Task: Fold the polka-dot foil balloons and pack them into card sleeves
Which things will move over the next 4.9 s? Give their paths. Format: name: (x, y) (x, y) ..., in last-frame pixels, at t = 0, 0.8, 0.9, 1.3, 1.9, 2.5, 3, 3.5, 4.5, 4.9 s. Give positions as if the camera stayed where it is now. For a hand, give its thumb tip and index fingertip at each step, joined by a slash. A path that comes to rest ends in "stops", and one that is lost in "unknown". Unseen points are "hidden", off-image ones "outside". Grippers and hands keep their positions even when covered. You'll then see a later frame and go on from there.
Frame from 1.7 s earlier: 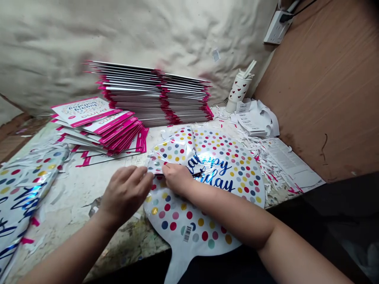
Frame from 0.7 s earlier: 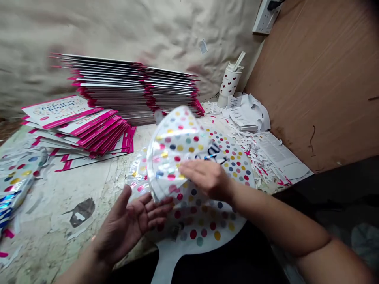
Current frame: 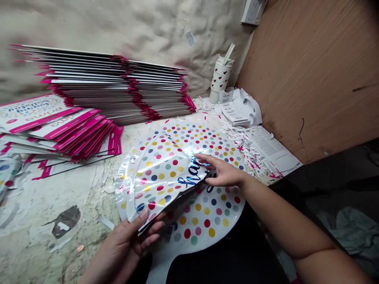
polka-dot foil birthday balloon: (166, 180) (156, 184) (154, 184) (161, 197) (165, 193) (161, 195) (158, 187) (151, 185) (195, 207) (192, 197)
left hand: (152, 217)/(155, 210) (162, 220)/(163, 213) (164, 221)/(165, 213) (178, 182)/(187, 168) (186, 168)/(188, 153) (187, 180)/(189, 163) (136, 194)/(142, 177) (175, 219)/(174, 193) (182, 214)/(199, 200) (174, 207)/(180, 202)
right hand: (207, 180)/(193, 156) (196, 184)/(181, 163) (188, 192)/(175, 181) (189, 190)/(181, 190) (196, 200)/(187, 202) (200, 205)/(193, 207) (188, 161)/(192, 170) (178, 164)/(176, 152) (208, 197)/(194, 184) (209, 191)/(201, 194)

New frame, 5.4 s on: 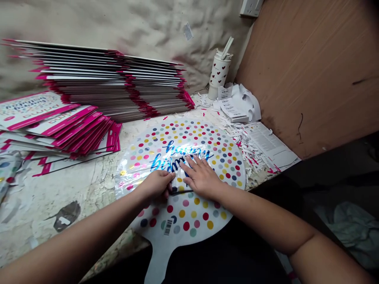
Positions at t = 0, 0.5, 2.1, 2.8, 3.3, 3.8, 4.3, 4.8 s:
polka-dot foil birthday balloon: (179, 174) (185, 172) (220, 162) (220, 173) (218, 176) hidden hidden hidden
white and pink card sleeve: (271, 147) (271, 147) (186, 201) (184, 219) (186, 214) (186, 187) (198, 192) (192, 183)
left hand: (179, 173)/(172, 187) (189, 180)/(179, 182) (179, 196)/(184, 194) (207, 185)/(204, 186) (206, 180)/(204, 181) (192, 170)/(193, 168) (179, 181)/(177, 188) (181, 188)/(180, 208)
right hand: (184, 179)/(181, 164) (193, 168)/(190, 151) (227, 164)/(227, 162) (220, 178)/(218, 173) (213, 167)/(216, 163) (211, 165)/(207, 146) (201, 147)/(200, 153) (184, 178)/(184, 182)

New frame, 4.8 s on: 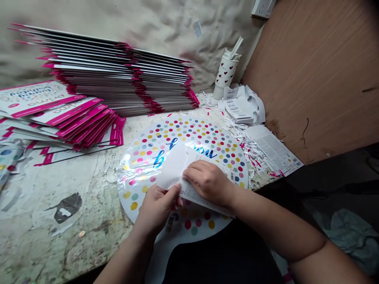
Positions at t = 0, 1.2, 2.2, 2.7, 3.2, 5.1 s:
white and pink card sleeve: (192, 181) (180, 168) (168, 171) (176, 169) (183, 157) (98, 35)
polka-dot foil birthday balloon: (182, 167) (182, 167) (182, 167) (182, 167) (182, 167) (190, 161)
left hand: (185, 186)/(183, 205) (166, 187)/(140, 159) (166, 217)/(166, 213) (161, 185)/(162, 184) (168, 182)/(168, 187) (172, 152)/(172, 146)
right hand: (188, 176)/(187, 179) (195, 183)/(179, 176) (187, 191)/(177, 184) (177, 202)/(173, 194) (179, 184)/(178, 187) (209, 212)/(196, 203)

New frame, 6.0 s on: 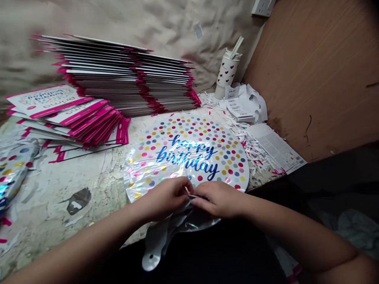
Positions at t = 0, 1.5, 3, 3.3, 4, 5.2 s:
polka-dot foil birthday balloon: (187, 166) (180, 159) (182, 166) (180, 140) (180, 143) (153, 142)
left hand: (190, 196)/(192, 195) (142, 254)/(151, 257) (129, 190)/(143, 180) (131, 155)/(130, 159) (169, 177)/(165, 158) (170, 191)/(173, 190)
right hand: (194, 204)/(193, 203) (211, 167)/(215, 172) (244, 171)/(230, 163) (229, 140)/(231, 145) (197, 163)/(201, 147) (150, 174)/(131, 157)

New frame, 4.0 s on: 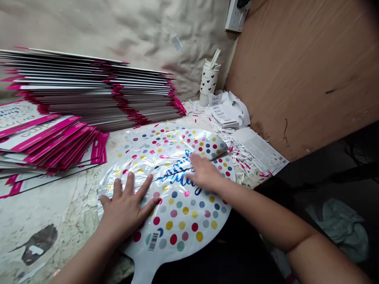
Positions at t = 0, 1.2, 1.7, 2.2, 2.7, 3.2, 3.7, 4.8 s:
polka-dot foil birthday balloon: (166, 158) (136, 161) (140, 159) (156, 112) (159, 202) (158, 189) (151, 186) (179, 207)
left hand: (155, 197)/(150, 176) (156, 214)/(160, 212) (107, 200)/(107, 203) (111, 200)/(104, 181) (179, 187)/(188, 172) (186, 181)/(186, 162) (98, 201)/(100, 183) (166, 218)/(178, 197)
right hand: (185, 177)/(189, 159) (132, 198)/(108, 181) (120, 189)/(119, 188) (178, 139)/(168, 132) (189, 212)/(180, 215) (198, 195)/(192, 199) (185, 163)/(190, 171) (198, 196)/(198, 167)

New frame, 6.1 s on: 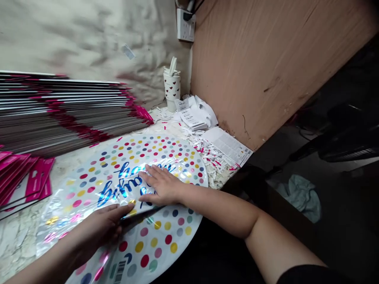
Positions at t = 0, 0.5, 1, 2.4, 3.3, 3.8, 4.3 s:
polka-dot foil birthday balloon: (133, 193) hidden hidden (136, 189) (159, 171) (149, 182) hidden
white and pink card sleeve: (228, 147) (228, 144) (148, 192) (146, 252) (153, 255) (154, 250) (149, 259)
right hand: (142, 195)/(144, 168) (247, 155)/(240, 149) (136, 240)/(141, 168) (148, 175)/(162, 177) (161, 168)/(158, 164) (135, 186)/(139, 181) (148, 197)/(143, 202)

